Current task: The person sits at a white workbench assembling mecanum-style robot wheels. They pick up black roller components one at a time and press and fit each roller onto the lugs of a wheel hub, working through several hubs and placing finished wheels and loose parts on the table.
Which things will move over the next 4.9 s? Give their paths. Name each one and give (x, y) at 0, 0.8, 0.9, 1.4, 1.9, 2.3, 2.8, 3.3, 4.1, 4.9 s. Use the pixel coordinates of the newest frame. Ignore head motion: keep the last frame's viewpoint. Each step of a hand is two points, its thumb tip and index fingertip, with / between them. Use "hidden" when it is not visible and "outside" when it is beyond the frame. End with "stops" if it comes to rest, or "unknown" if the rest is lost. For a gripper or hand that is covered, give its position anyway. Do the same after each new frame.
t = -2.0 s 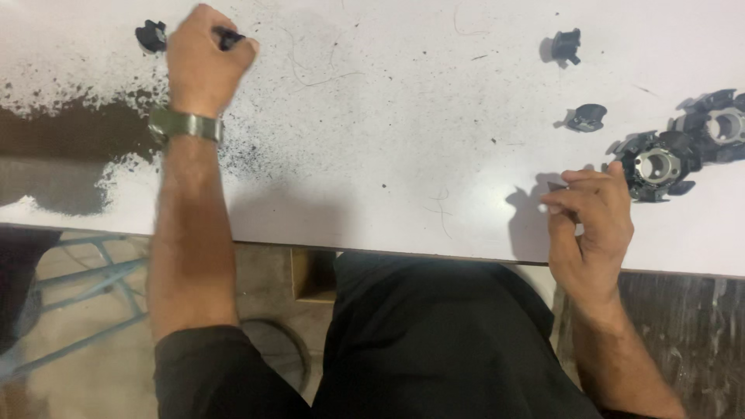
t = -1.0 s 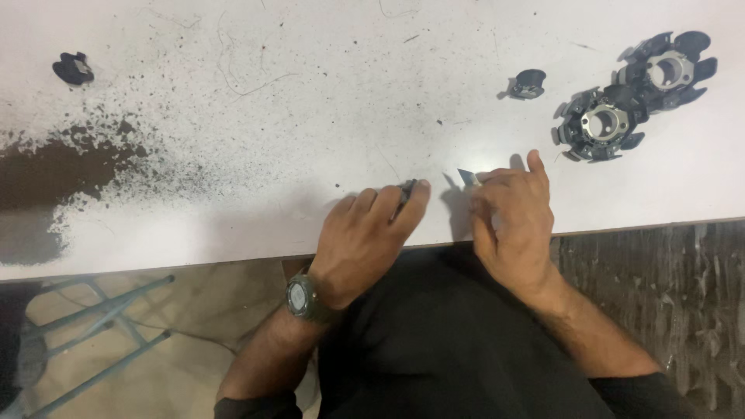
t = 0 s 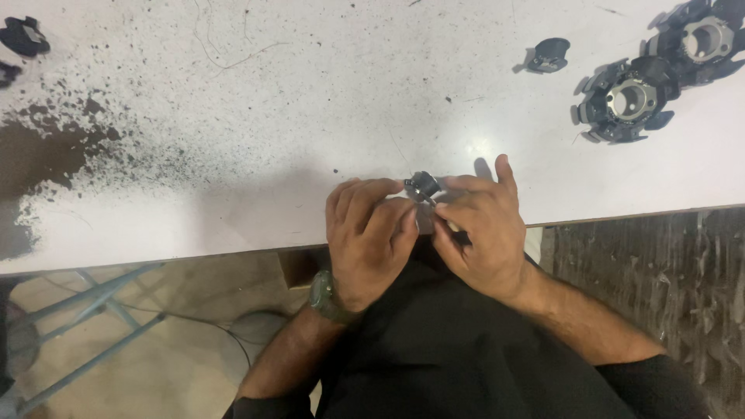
small craft knife with pale handle: (440, 209) (435, 211) (435, 212) (432, 221) (429, 210) (453, 168) (450, 180) (460, 174) (460, 228) (413, 204)
black plastic roller: (424, 185) (425, 188) (425, 189) (421, 188) (421, 189) (425, 185) (425, 198) (430, 196) (440, 195) outside
left hand: (413, 211)/(407, 203) (419, 206)/(418, 201) (416, 206)/(417, 200) (409, 206)/(404, 199) (401, 210)/(396, 199) (415, 196)/(412, 187) (419, 211)/(415, 198) (413, 207)/(409, 208) (430, 208)/(420, 207) unknown
right hand: (437, 219)/(441, 210) (433, 221)/(434, 213) (435, 223)/(435, 214) (437, 227)/(433, 225) (444, 221)/(433, 218) (428, 208)/(434, 174) (430, 220)/(434, 187) (441, 219)/(441, 184) (452, 221)/(457, 213) (420, 208)/(420, 195)

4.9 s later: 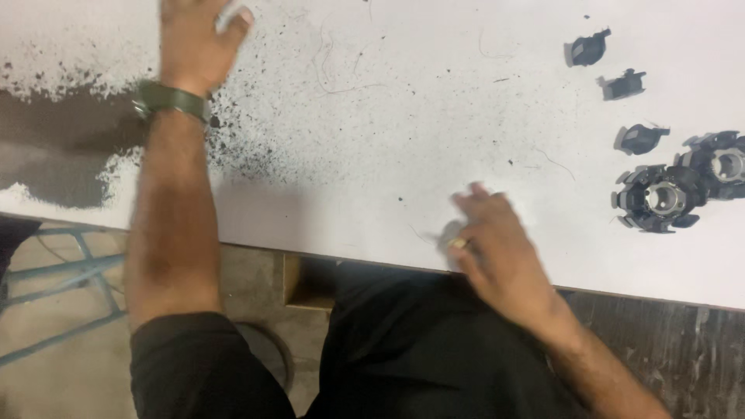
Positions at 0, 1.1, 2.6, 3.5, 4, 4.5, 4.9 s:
small craft knife with pale handle: (459, 243) (506, 239) (511, 286) (495, 282) (491, 273) (484, 264) (514, 233)
black plastic roller: hidden (467, 240) (501, 248) (496, 250) (493, 253) (491, 248) (494, 247)
right hand: (464, 248)/(467, 237) (482, 277)/(494, 247) (499, 280)/(510, 273) (490, 287)/(501, 287) (493, 284)/(495, 277) (494, 280)/(492, 270) (482, 263)/(500, 237)

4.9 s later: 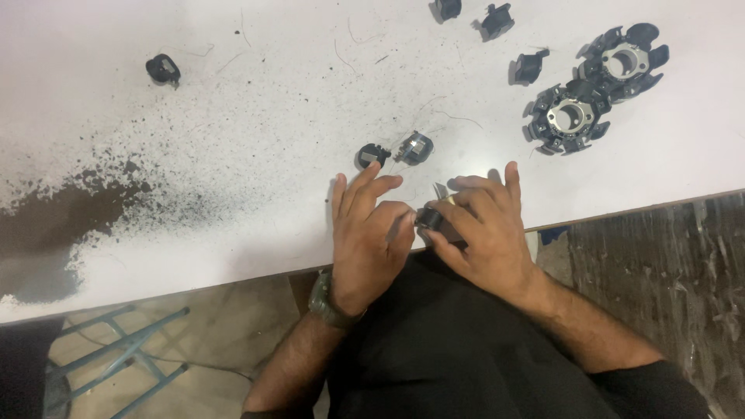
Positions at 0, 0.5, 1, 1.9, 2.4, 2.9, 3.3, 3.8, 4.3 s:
small craft knife with pale handle: (448, 198) (451, 203) (450, 206) (462, 260) (511, 183) (467, 192) (474, 206) (460, 248) (461, 256)
black plastic roller: (428, 218) (433, 222) (434, 226) (438, 228) (492, 137) (517, 97) stops
black plastic roller: (416, 148) (416, 148) (416, 148) (416, 148) (416, 148) (443, 215) (437, 221) stops
left hand: (412, 219)/(406, 214) (418, 232)/(415, 223) (424, 235)/(420, 228) (427, 241)/(417, 239) (413, 172)/(401, 133) (434, 235)/(438, 209) (426, 240)/(424, 231) (426, 242)/(424, 236) (432, 236)/(428, 235)
right hand: (430, 235)/(435, 206) (430, 237)/(436, 210) (434, 242)/(438, 214) (453, 257)/(457, 250) (508, 192)/(511, 185) (448, 237)/(452, 200) (452, 241)/(459, 217) (451, 246)/(455, 237) (448, 248)/(452, 242)

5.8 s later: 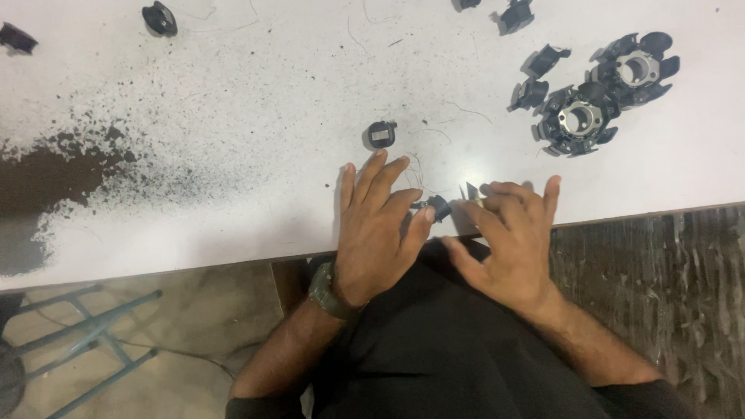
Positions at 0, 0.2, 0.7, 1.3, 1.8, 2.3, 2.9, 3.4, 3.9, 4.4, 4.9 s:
small craft knife with pale handle: (477, 200) (458, 193) (461, 198) (479, 224) (463, 251) (511, 177) (440, 183) (460, 194) (476, 221) (459, 242) (457, 241)
black plastic roller: (436, 208) (438, 208) (441, 212) (442, 212) (440, 215) (515, 85) stops
black plastic roller: (381, 135) (381, 135) (381, 135) (381, 135) (381, 135) (381, 128) (419, 210) (438, 211) stops
left hand: (427, 215)/(417, 199) (430, 208)/(424, 202) (431, 225)/(430, 219) (427, 228)/(418, 223) (429, 231)/(421, 226) (396, 141)/(365, 122) (387, 206)/(416, 190) (423, 229)/(426, 212) (433, 236)/(422, 222) (424, 224)/(420, 218) (424, 228)/(425, 222)
right hand: (454, 239)/(461, 209) (437, 228)/(444, 198) (439, 231)/(446, 203) (457, 237)/(460, 224) (453, 245)/(454, 235) (509, 192)/(504, 187) (426, 229)/(430, 200) (437, 228)/(453, 207) (463, 235)/(467, 227) (450, 239)/(458, 228) (449, 237)/(453, 229)

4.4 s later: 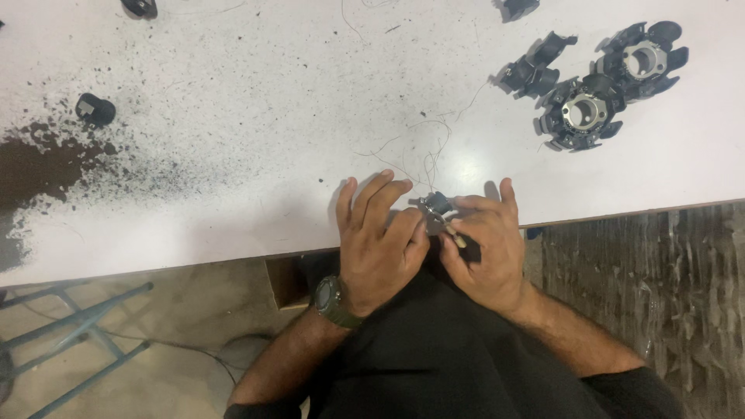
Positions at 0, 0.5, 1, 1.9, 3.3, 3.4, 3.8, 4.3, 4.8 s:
small craft knife with pale handle: (458, 239) (455, 237) (455, 239) (481, 209) (456, 195) stops
left hand: (422, 220)/(417, 214) (421, 224)/(423, 218) (422, 218)/(420, 216) (412, 220)/(404, 198) (415, 212)/(412, 203) (407, 209)/(403, 201) (425, 213)/(422, 203) (417, 210)/(413, 202) (417, 210)/(411, 207)
right hand: (447, 235)/(456, 225) (446, 233)/(451, 225) (444, 234)/(449, 227) (464, 225)/(463, 212) (435, 228)/(446, 206) stops

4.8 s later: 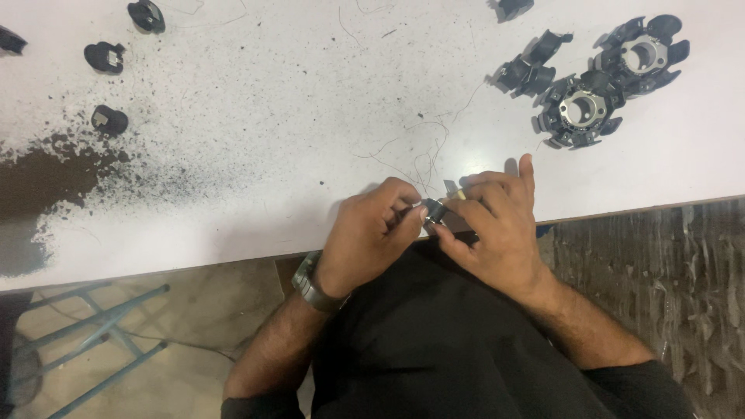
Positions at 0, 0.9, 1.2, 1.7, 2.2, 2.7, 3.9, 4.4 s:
small craft knife with pale handle: (460, 193) (449, 238) (449, 239) (482, 224) (577, 118) (567, 122) (436, 141) (454, 179)
black plastic roller: (433, 211) (431, 207) (433, 204) (445, 193) (545, 83) outside stops
black plastic roller: (109, 120) (109, 120) (109, 120) (109, 120) (109, 120) (109, 120) (312, 147) (432, 197)
black lugged wheel hub with metal centre: (582, 109) (582, 109) (582, 109) (582, 109) (578, 94) outside stops
left hand: (417, 210)/(410, 208) (415, 216)/(411, 216) (418, 216)/(412, 214) (416, 205)/(412, 198) (537, 112)/(567, 44) (411, 55)/outside (309, 164)/(307, 148) (422, 219)/(439, 201)
right hand: (440, 227)/(449, 206) (441, 239)/(450, 228) (441, 237)/(448, 232) (478, 220)/(488, 212) (577, 125)/(581, 105) (563, 127)/(577, 108) (427, 160)/(430, 146) (439, 221)/(443, 189)

